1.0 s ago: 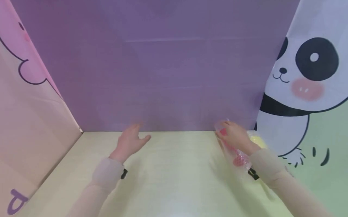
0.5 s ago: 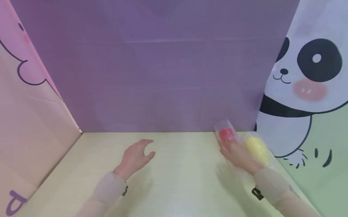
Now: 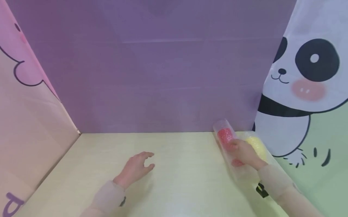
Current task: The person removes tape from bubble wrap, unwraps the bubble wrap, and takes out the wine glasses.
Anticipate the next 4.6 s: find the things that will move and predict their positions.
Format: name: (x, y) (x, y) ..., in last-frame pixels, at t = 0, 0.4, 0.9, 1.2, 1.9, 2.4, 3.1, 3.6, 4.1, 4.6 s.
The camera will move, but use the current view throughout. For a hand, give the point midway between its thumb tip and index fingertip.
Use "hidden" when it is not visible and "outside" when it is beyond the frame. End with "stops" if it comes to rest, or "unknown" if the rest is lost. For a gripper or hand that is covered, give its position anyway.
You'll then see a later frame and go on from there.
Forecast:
red plastic wine glass: (231, 146) (231, 146) (233, 148) (231, 148) (223, 154) (213, 158) (206, 158) (202, 159) (194, 162) (185, 163)
clear bubble wrap sheet: (233, 152) (233, 152) (236, 154) (234, 154) (226, 159) (217, 165) (210, 165) (205, 166) (196, 170) (187, 172)
left hand: (155, 159) (159, 169) (163, 176) (164, 177) (166, 183) (180, 180) (209, 160) (203, 161) (194, 165) (183, 166)
right hand: (230, 147) (239, 142) (239, 144) (238, 143) (229, 148) (220, 153) (216, 152) (210, 153) (201, 156) (192, 159)

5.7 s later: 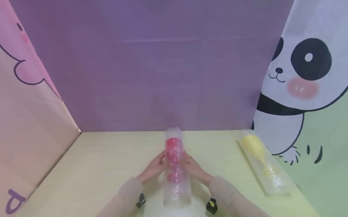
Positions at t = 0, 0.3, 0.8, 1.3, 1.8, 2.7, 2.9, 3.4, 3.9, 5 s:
left hand: (171, 155) (175, 152) stops

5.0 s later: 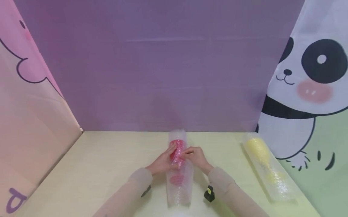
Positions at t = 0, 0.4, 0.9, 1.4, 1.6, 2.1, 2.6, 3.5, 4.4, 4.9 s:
red plastic wine glass: (177, 159) (180, 163) (181, 163) (182, 163) (182, 163) (184, 163) (184, 164) (182, 164) (184, 162) (183, 158)
clear bubble wrap sheet: (179, 168) (181, 171) (181, 171) (182, 172) (183, 172) (188, 172) (190, 172) (189, 172) (190, 170) (190, 168)
right hand: (182, 154) (185, 156) (185, 156) (188, 156) (191, 155) (202, 156) (208, 161) (212, 163) (201, 176) (198, 171)

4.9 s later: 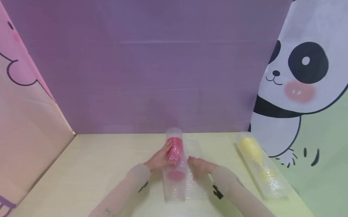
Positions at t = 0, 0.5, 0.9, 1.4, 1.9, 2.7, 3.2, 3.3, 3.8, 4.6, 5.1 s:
clear bubble wrap sheet: (183, 165) (184, 165) (183, 166) (183, 166) (179, 167) (171, 167) (166, 167) (166, 168) (163, 168) stops

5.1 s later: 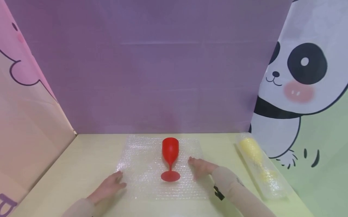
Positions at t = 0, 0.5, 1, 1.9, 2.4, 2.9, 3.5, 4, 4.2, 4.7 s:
red plastic wine glass: (170, 156) (170, 156) (170, 156) (173, 157) (170, 155) (163, 150) (147, 153) (124, 148) (111, 142) (91, 138)
left hand: (125, 177) (137, 162) (170, 146) (174, 147) (172, 145) (166, 139) (150, 140) (123, 135) (109, 130) (90, 128)

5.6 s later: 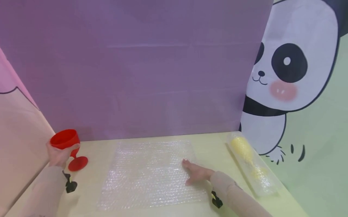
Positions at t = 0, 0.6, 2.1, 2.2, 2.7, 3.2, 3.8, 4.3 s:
clear bubble wrap sheet: (153, 172) (153, 172) (153, 172) (153, 172) (156, 171) (161, 170) (165, 162) (166, 160)
left hand: (69, 139) (69, 140) (71, 148) (82, 149) (128, 185) (136, 191) (141, 178) (141, 175)

